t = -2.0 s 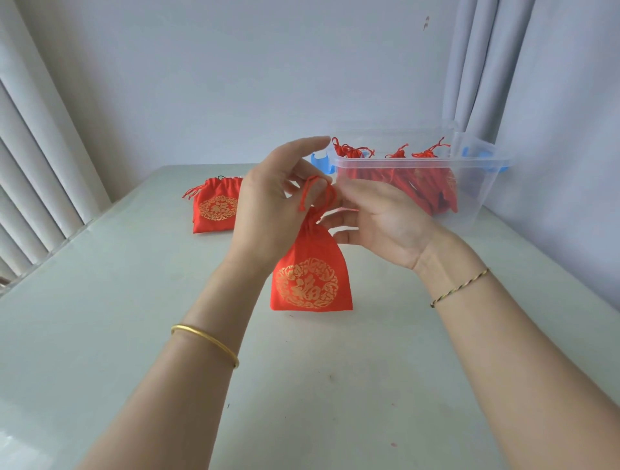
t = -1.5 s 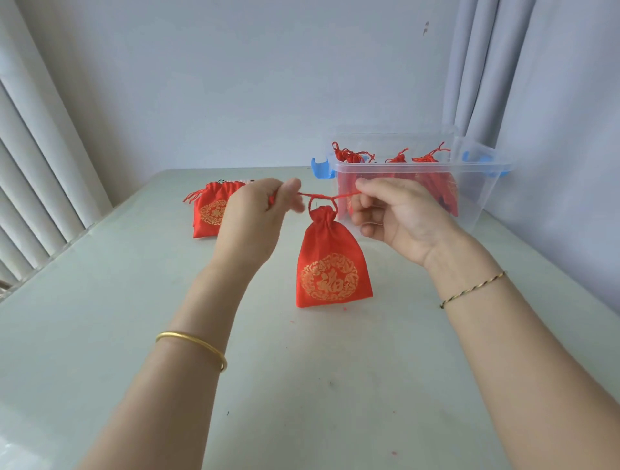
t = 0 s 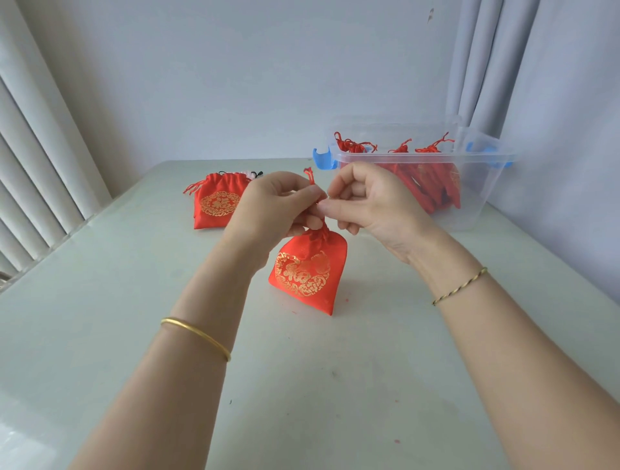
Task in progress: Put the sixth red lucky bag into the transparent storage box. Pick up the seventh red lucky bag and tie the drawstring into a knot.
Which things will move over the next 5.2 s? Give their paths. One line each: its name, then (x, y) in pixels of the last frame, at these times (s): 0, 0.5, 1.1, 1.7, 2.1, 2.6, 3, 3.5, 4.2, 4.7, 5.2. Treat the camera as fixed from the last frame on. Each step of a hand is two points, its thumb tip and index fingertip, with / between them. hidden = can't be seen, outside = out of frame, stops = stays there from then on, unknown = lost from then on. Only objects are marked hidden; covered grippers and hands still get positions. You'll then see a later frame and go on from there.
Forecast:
red drawstring lucky bag: (310, 268) (308, 267) (321, 259) (328, 252) (322, 250) (450, 57) (370, 157) (369, 185) stops
red drawstring lucky bag: (219, 202) (219, 202) (219, 202) (219, 202) (219, 202) (219, 202) (219, 202) (226, 196) (284, 285) (324, 239) (325, 238)
left hand: (316, 190)/(324, 199) (309, 193)/(313, 199) (302, 172)/(304, 159) (318, 186)/(314, 190) (301, 183)/(304, 189) (320, 142)/(326, 131) (260, 185)/(265, 174) (242, 226)/(242, 208) (276, 260)/(266, 252) (306, 219)/(305, 212) (274, 211)/(283, 213)
right hand: (317, 207)/(331, 193) (309, 205)/(312, 197) (333, 196)/(343, 203) (340, 196)/(342, 197) (337, 190)/(351, 186) (444, 68)/(436, 72) (378, 141)/(371, 142) (382, 105)/(363, 88) (349, 230)/(335, 223) (387, 219)/(364, 220) (381, 194)/(381, 214)

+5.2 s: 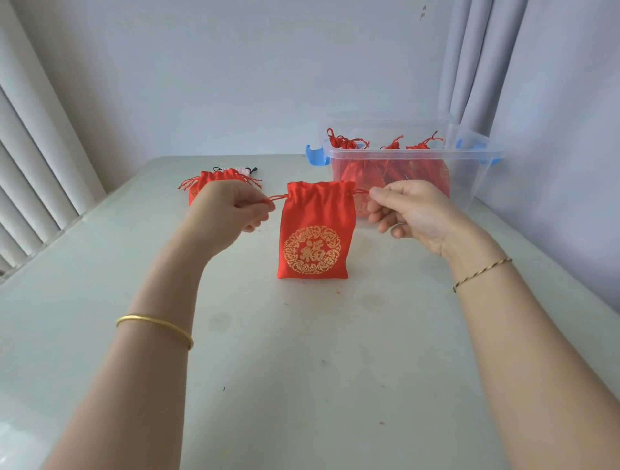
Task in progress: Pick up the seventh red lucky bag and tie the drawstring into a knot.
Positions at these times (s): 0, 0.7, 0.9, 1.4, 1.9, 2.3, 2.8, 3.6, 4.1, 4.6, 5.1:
red drawstring lucky bag: (315, 233) (310, 230) (311, 250) (307, 249) (302, 258) (307, 261) (309, 258) (321, 250) (322, 262) (319, 259) (317, 260)
left hand: (266, 207)/(274, 208) (233, 134)/(235, 154) (298, 144)/(315, 160) (330, 174)/(322, 189) (322, 182)/(327, 172) (320, 180)/(343, 154) (312, 171)/(323, 169) (251, 132)/(277, 173) (330, 194)/(334, 213) (300, 181)/(307, 190) (286, 181)/(291, 178)
right hand: (370, 190)/(370, 209) (401, 154)/(401, 168) (356, 130)/(352, 155) (347, 138)/(329, 178) (326, 205)/(337, 238) (320, 184)/(308, 196) (345, 159)/(342, 178) (355, 173)/(370, 193) (346, 156)/(325, 179) (304, 209)/(313, 197) (302, 201)/(300, 203)

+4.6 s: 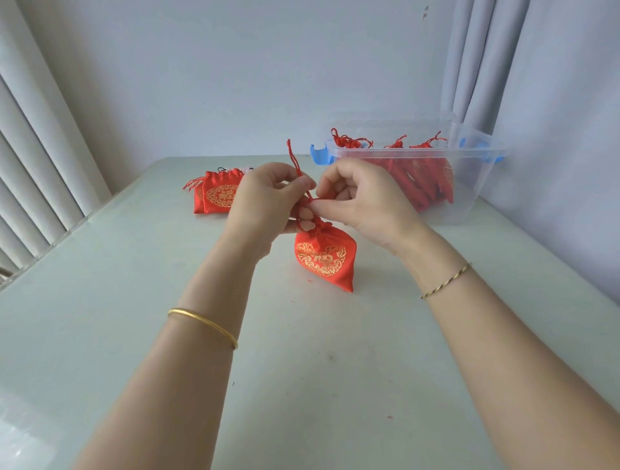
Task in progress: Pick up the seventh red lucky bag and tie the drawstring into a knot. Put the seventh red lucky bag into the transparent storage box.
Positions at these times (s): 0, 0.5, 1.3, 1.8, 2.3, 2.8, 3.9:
red drawstring lucky bag: (326, 255) (324, 256) (326, 251) (315, 250) (366, 181) (413, 126) (421, 178)
left hand: (307, 180)/(314, 188) (293, 179)/(298, 176) (321, 185)/(318, 184) (293, 180)/(299, 182) (313, 140)/(315, 132) (320, 146)/(327, 138) (245, 219)/(242, 218)
right hand: (311, 207)/(320, 195) (309, 199)/(307, 201) (327, 186)/(331, 193) (351, 188)/(353, 179) (372, 147)/(370, 157) (421, 99)/(406, 105) (315, 207)/(298, 208)

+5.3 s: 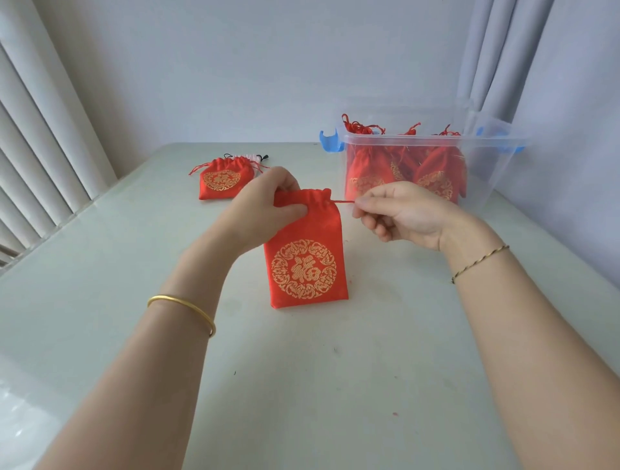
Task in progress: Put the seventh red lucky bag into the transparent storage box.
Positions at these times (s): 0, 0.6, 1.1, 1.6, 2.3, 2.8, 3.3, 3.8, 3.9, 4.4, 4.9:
red drawstring lucky bag: (305, 252) (360, 251) (355, 241) (352, 236) (362, 242) (359, 235) (350, 234) (327, 192) (320, 198) (328, 242) (334, 238)
left hand: (302, 202)/(298, 192) (276, 213)/(288, 212) (293, 226)/(303, 218) (295, 225)/(305, 224) (289, 207)/(294, 201) (303, 224)/(316, 228) (278, 192)/(291, 216) (235, 127)/(249, 150) (255, 110)/(280, 128) (341, 163)/(352, 176) (320, 147)/(334, 148)
right hand: (352, 201)/(355, 216) (380, 176)/(380, 187) (382, 167)/(387, 175) (387, 160)/(392, 168) (395, 170)/(394, 178) (394, 162)/(400, 169) (395, 176)/(394, 187) (411, 158)/(406, 167) (405, 136)/(400, 147) (358, 106)/(335, 136) (355, 134)/(363, 161)

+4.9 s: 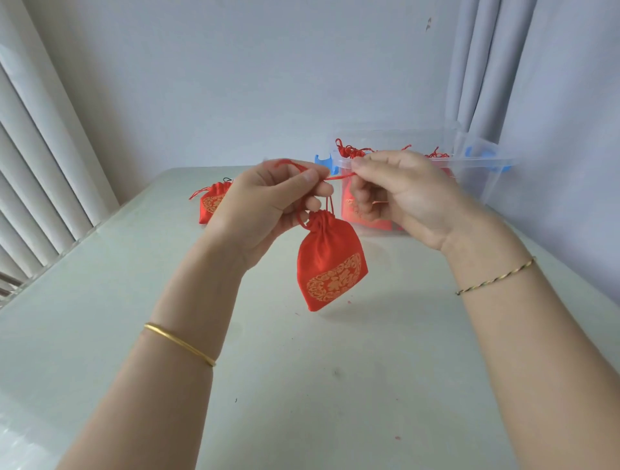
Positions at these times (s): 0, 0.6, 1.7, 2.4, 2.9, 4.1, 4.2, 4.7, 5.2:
red drawstring lucky bag: (330, 262) (314, 270) (344, 236) (364, 265) (355, 257) (334, 251) (332, 251) (336, 242) (339, 272)
left hand: (314, 176)/(328, 176) (318, 190)/(342, 168) (271, 186)/(286, 210) (342, 217)/(343, 231) (316, 201)/(326, 209) (333, 208)/(336, 201) (328, 206)/(333, 195) (315, 198)/(319, 198) (296, 207)/(305, 211)
right hand: (346, 162)/(355, 188) (329, 192)/(315, 202) (377, 158)/(386, 176) (352, 153)/(339, 183) (332, 215)/(330, 202) (335, 207)/(341, 216) (334, 206)/(342, 215) (329, 207)/(330, 213) (354, 204)/(352, 199)

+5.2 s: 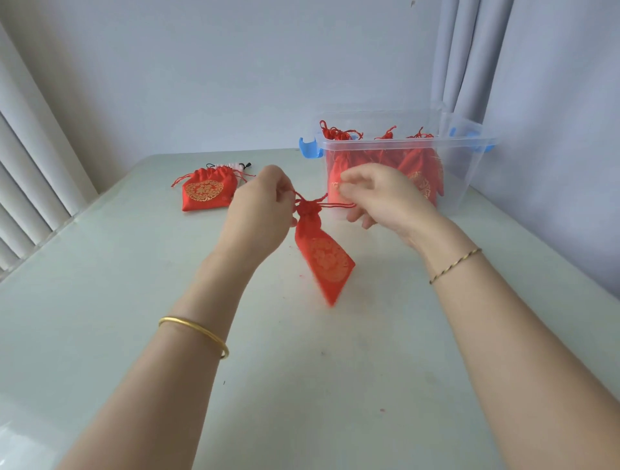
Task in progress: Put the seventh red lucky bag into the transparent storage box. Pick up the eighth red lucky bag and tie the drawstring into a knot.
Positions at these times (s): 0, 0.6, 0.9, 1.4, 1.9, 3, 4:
red drawstring lucky bag: (325, 255) (417, 131) (397, 66) (386, 118) (377, 159) stops
red drawstring lucky bag: (207, 189) (207, 189) (207, 189) (207, 189) (212, 188) (313, 257) (311, 242)
left hand: (279, 190)/(289, 194) (362, 102)/(371, 86) (309, 137)/(313, 124) (238, 207)/(232, 203) (232, 208)/(219, 190) (297, 209)/(295, 209) (275, 202)/(283, 200)
right hand: (338, 186)/(337, 181) (427, 110)/(433, 105) (405, 47)/(395, 57) (353, 95)/(335, 85) (305, 184)/(293, 179) (336, 205)/(325, 195) (358, 166)/(367, 193)

